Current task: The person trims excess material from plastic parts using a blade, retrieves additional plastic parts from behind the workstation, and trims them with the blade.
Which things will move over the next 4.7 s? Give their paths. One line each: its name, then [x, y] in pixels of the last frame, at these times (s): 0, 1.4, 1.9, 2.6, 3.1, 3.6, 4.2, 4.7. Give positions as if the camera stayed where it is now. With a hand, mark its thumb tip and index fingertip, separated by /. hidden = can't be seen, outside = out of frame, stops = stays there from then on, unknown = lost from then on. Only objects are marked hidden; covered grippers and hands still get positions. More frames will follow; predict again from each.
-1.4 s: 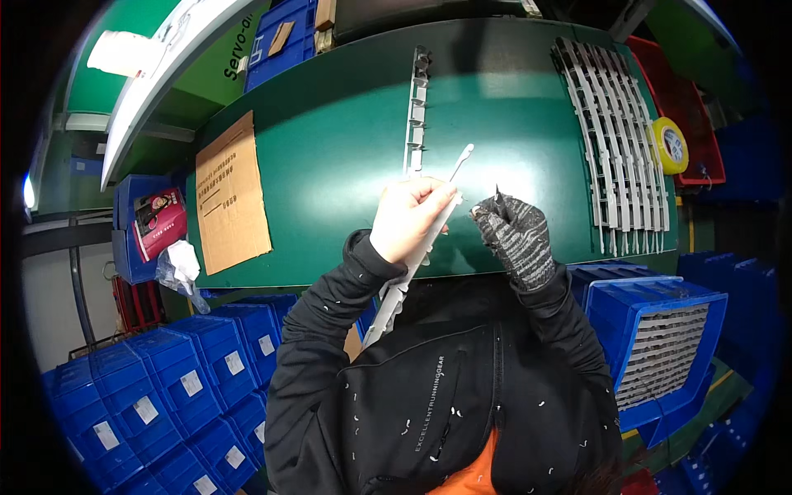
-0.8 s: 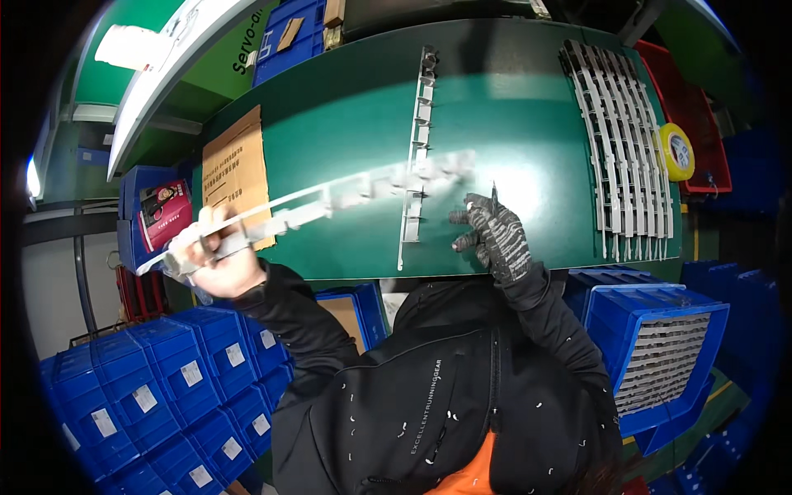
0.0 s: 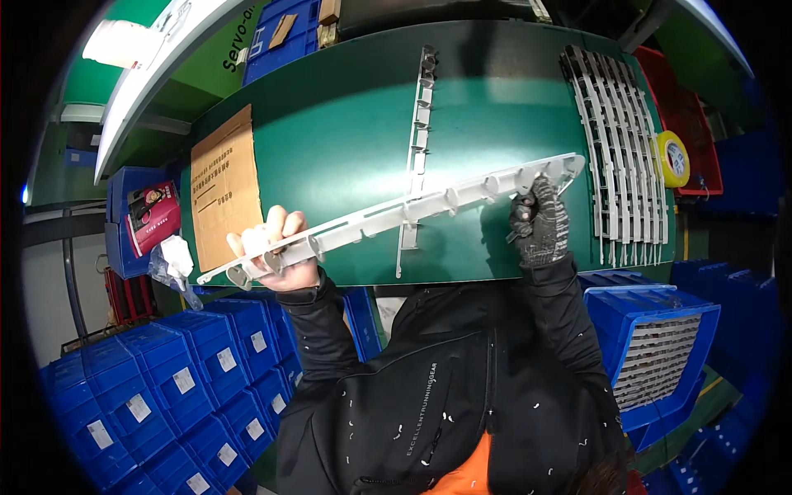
gray plastic louver strip: [396, 215] [443, 219] [439, 219] [448, 213] [444, 201] [491, 201] [506, 138] [502, 144]
small trimming blade: [544, 177] [494, 198] [475, 213] [482, 183] [476, 233] [495, 207] [516, 179] [468, 222]
left hand: [224, 236]/[258, 263] [443, 190]/[468, 201] [440, 188]/[464, 203] [448, 204]/[449, 205] [449, 195]/[432, 206] [433, 221]/[444, 218] [415, 220]/[418, 241] [438, 209]/[435, 235]
right hand: [539, 180]/[536, 190] [503, 214]/[507, 214] [485, 226]/[490, 224] [495, 199]/[493, 194] [485, 232]/[476, 250] [577, 168]/[568, 162] [530, 193]/[516, 200] [478, 241]/[475, 234]

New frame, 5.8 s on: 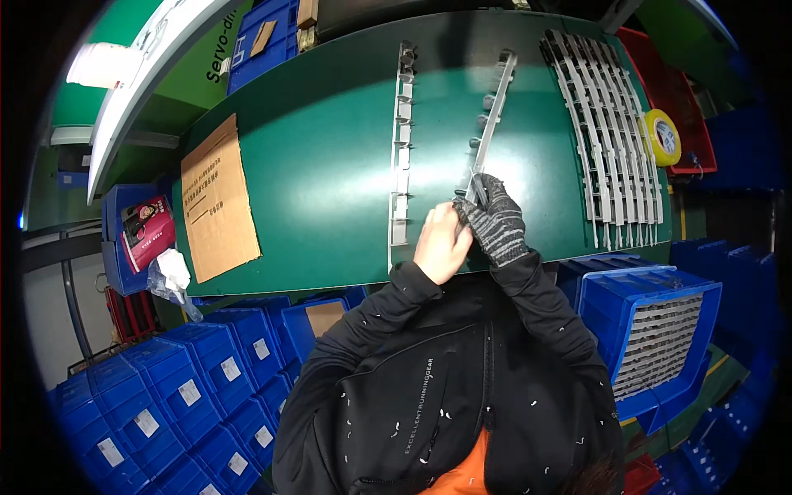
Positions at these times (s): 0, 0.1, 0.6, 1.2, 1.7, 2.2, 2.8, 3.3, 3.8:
gray plastic louver strip: [480, 155] [480, 149] [472, 160] [477, 173] [470, 149] [487, 124] [560, 127] stops
gray plastic louver strip: [401, 146] [401, 146] [416, 161] [449, 175] [462, 151] [482, 124] [556, 127] stops
small trimming blade: [479, 189] [486, 187] [489, 178] [501, 190] [491, 195] [515, 193] [512, 238] [516, 232] [521, 227]
left hand: [465, 228]/[461, 213] [462, 234]/[457, 209] [417, 201]/[418, 189] [440, 214]/[445, 204] [472, 211]/[471, 202] [499, 158]/[484, 150] [574, 135]/[549, 129] [583, 140]/[546, 123] [564, 130]/[530, 115]
right hand: [460, 203]/[479, 179] [470, 202]/[486, 179] [481, 203]/[476, 196] [491, 212]/[483, 204] [484, 209]/[496, 184] [501, 211]/[521, 184] [513, 248]/[520, 241] [512, 242]/[518, 237] [514, 238]/[515, 242]

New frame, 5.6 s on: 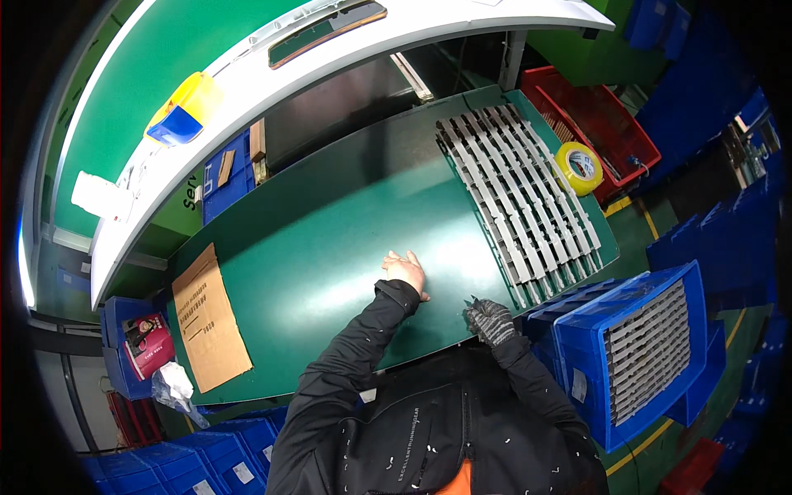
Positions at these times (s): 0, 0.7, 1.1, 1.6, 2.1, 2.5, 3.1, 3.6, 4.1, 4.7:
left hand: [424, 300]/[408, 251] [485, 460]/[496, 478] outside outside outside outside [385, 490]/[537, 416] outside/[593, 409] outside/[583, 417] outside/[574, 437]

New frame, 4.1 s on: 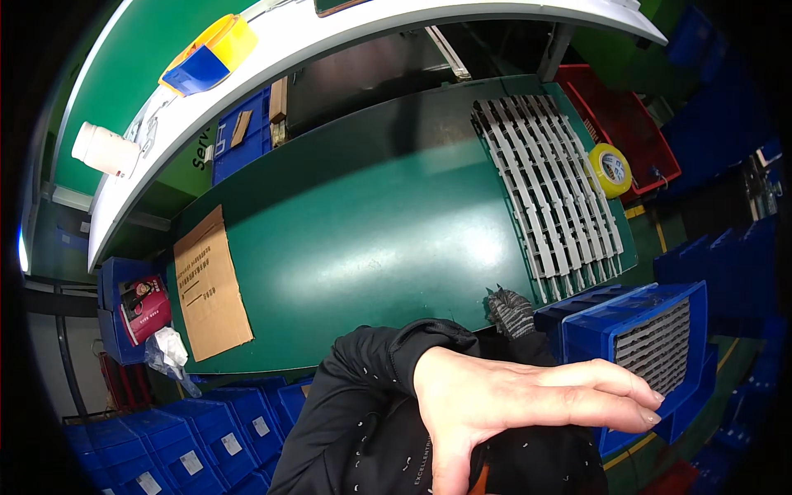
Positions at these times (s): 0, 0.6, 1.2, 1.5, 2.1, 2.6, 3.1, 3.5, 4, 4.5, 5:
small trimming blade: [499, 288] [498, 289] [501, 289] [502, 289] hidden hidden hidden hidden hidden [480, 279] [477, 272]
gray plastic louver strip: hidden hidden hidden hidden hidden hidden hidden hidden [379, 88] [377, 244] [371, 201]
gray plastic louver strip: hidden hidden hidden hidden hidden hidden hidden hidden [395, 88] [402, 219] [402, 219]
left hand: outside/[642, 423] outside/[635, 441] outside/[627, 453] outside/[621, 443] [450, 256]/[501, 220] [318, 120]/[311, 111] [301, 117]/[300, 110] [411, 81]/[409, 71] [398, 127]/[394, 123] [378, 293]/[377, 275] [367, 232]/[363, 226]
right hand: [490, 290]/[493, 295] [491, 288]/[493, 294] [491, 290]/[493, 295] [492, 291]/[494, 297] [498, 300]/[498, 307] [496, 309]/[501, 320] [490, 317]/[495, 322] [485, 318]/[491, 323] [486, 299]/[484, 309] [475, 288]/[474, 294] [472, 280]/[467, 279]

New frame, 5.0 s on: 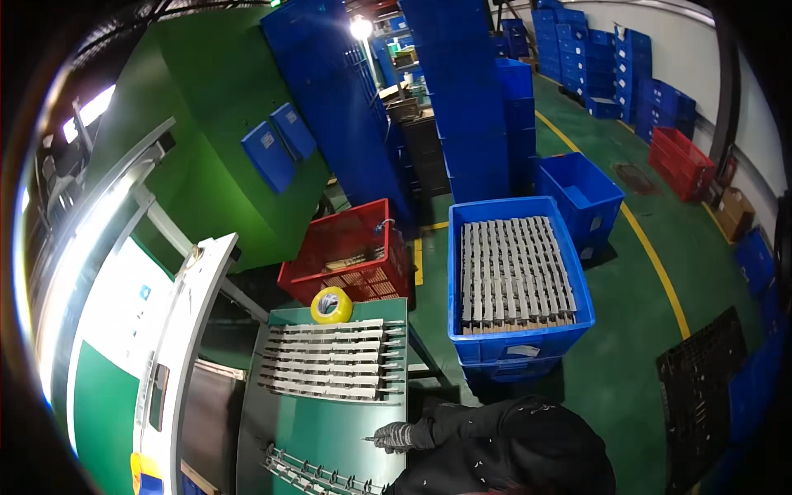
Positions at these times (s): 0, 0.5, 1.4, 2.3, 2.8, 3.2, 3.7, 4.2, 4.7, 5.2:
small trimming blade: [370, 438] [325, 414] [305, 434] [334, 453] [336, 468] [333, 463] [329, 459] [324, 443] [320, 427] [333, 432]
gray plastic louver strip: [303, 480] [273, 447] [339, 487] [344, 491] [344, 490] [344, 490] [344, 489] [333, 467] [328, 455] [342, 450]
left hand: [325, 494]/[322, 494] [306, 479]/[297, 473] [336, 489]/[337, 472] [338, 494]/[341, 480] [340, 492]/[338, 478] [340, 493]/[339, 478] [336, 492]/[339, 478] [332, 489]/[353, 473] [343, 494]/[348, 482] [351, 492]/[355, 479]
right hand: [374, 443]/[375, 446] [327, 423]/[330, 428] [311, 453]/[314, 456] [343, 452]/[346, 454] [342, 466]/[344, 460] [341, 462]/[342, 456] [332, 455]/[339, 454] [306, 434]/[309, 443] [318, 424]/[324, 432] [338, 433]/[345, 438]

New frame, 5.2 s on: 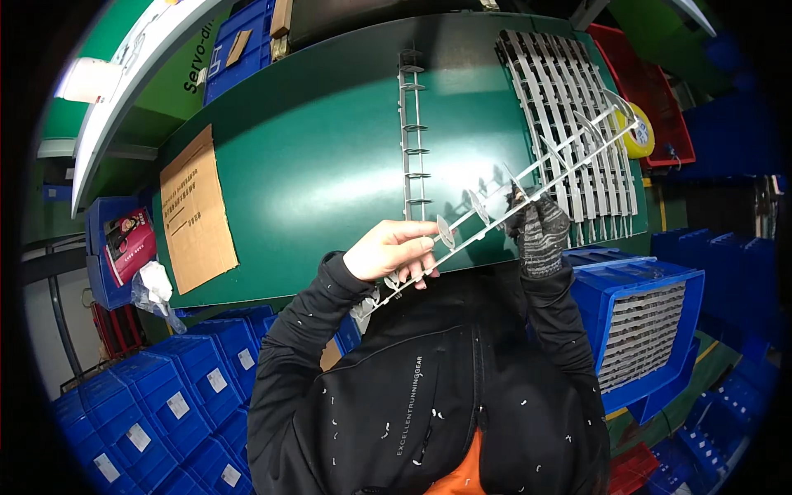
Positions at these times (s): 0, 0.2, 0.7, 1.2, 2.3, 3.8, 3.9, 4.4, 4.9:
small trimming blade: [517, 191] [509, 192] [530, 198] [506, 163] [488, 176] [483, 162] [481, 163] [429, 175] [405, 191]
gray plastic louver strip: [493, 210] [492, 209] [464, 180] [466, 204] [480, 169] [451, 161] [468, 155] [403, 150] [383, 151]
left hand: [425, 239]/[444, 232] [428, 242]/[446, 237] [424, 217]/[432, 223] [433, 236]/[435, 234] [451, 226]/[449, 211] [397, 208]/[401, 230] [402, 214]/[405, 235] [361, 200]/[387, 198] [335, 193]/[372, 194]
right hand: [520, 201]/[510, 209] [517, 204]/[511, 205] [526, 204]/[514, 209] [486, 185]/[482, 184] [473, 196]/[477, 176] [479, 179]/[468, 183] [467, 175]/[458, 179] [429, 193]/[425, 183] [407, 199]/[411, 195]

